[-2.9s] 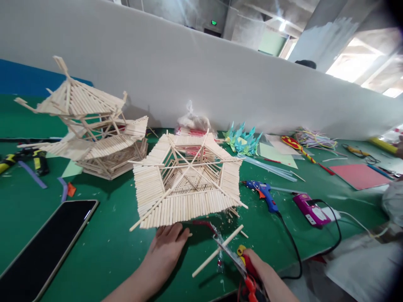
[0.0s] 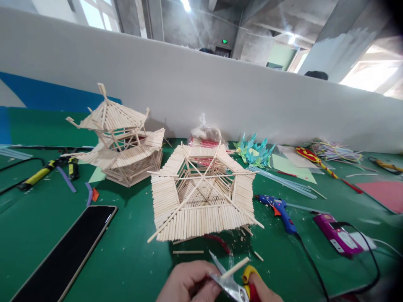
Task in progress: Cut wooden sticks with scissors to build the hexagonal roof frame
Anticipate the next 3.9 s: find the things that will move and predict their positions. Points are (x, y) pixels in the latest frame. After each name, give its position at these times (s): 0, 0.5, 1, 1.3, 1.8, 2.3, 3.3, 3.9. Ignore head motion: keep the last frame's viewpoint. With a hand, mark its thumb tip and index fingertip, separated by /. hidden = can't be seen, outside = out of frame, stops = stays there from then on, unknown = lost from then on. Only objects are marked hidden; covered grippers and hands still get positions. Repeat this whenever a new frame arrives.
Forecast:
scissors with red and yellow handles: hidden hidden (256, 281) (259, 256) stops
wooden stick: hidden hidden (201, 259) (209, 260) (218, 283) (221, 256) (214, 252) (196, 250)

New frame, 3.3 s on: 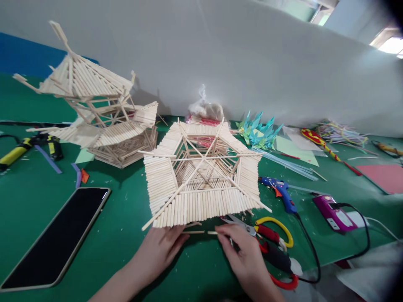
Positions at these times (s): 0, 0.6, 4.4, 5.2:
wooden stick: (214, 232) (198, 230) (188, 238) (188, 238)
long wooden stick: hidden hidden (272, 255) (227, 256)
long wooden stick: hidden hidden (272, 249) (225, 252)
right hand: (223, 235)/(216, 232) (266, 194)/(261, 189) (320, 228)/(314, 249) (233, 240)/(220, 247)

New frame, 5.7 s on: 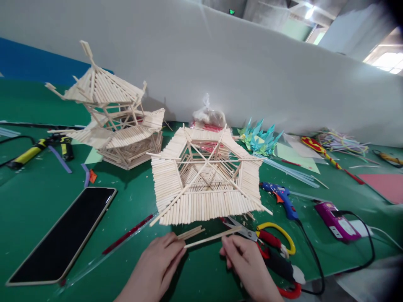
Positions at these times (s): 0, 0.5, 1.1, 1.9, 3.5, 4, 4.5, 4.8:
long wooden stick: (213, 237) (199, 246) (199, 244) (197, 244) (221, 236) stops
long wooden stick: hidden hidden hidden hidden (253, 238) (232, 233) (243, 221) (242, 222)
left hand: (183, 248)/(188, 254) (181, 238)/(187, 236) (183, 228)/(190, 231) unknown
right hand: (225, 237)/(221, 255) (202, 245)/(197, 246) (203, 244)/(197, 245) (202, 244)/(197, 247) (226, 257)/(220, 251) (226, 227)/(221, 234) (233, 225)/(227, 232) (231, 227)/(228, 236)

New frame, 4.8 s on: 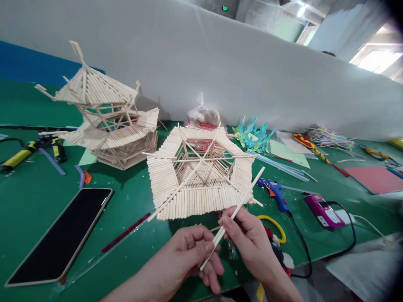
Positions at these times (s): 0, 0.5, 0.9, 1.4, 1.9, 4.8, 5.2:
scissors with red and yellow handles: (268, 235) (268, 235) (268, 235) (268, 235) (254, 231) (247, 241) (251, 242)
long wooden stick: (234, 215) (228, 217) (228, 214) (229, 212) (207, 211) (230, 195) (222, 203)
short wooden stick: (212, 247) (207, 256) (213, 235) (213, 238) (194, 238) hidden (210, 227)
left hand: (221, 240)/(217, 252) (226, 238)/(227, 260) (223, 233)/(226, 248) (221, 239)/(223, 258) (206, 239)/(210, 256) (219, 226)/(217, 248) (224, 224)/(228, 236)
right hand: (224, 219)/(222, 228) (218, 224)/(219, 239) (223, 219)/(213, 225) (234, 222)/(221, 226) (267, 231)/(259, 223) (253, 248)/(242, 236) (261, 279)/(242, 243)

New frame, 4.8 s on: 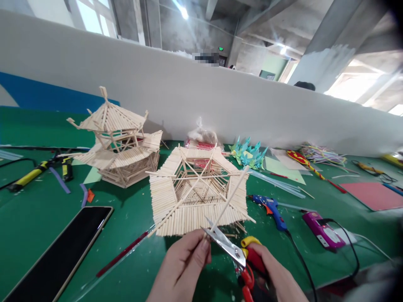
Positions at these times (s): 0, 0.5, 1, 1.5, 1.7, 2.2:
long wooden stick: (224, 211) (216, 218) (216, 217) (216, 215) stops
short wooden stick: hidden (206, 241) (205, 258) (205, 255) (205, 255) hidden
left hand: (213, 240)/(212, 263) (217, 238)/(221, 250) (217, 236)/(225, 246) (217, 235)/(219, 251) (217, 233)/(219, 252) (214, 233)/(215, 259)
right hand: (249, 268)/(239, 256) (255, 299)/(237, 261) (253, 296)/(239, 259) (252, 295)/(238, 260) (250, 293)/(238, 258) (252, 286)/(240, 247)

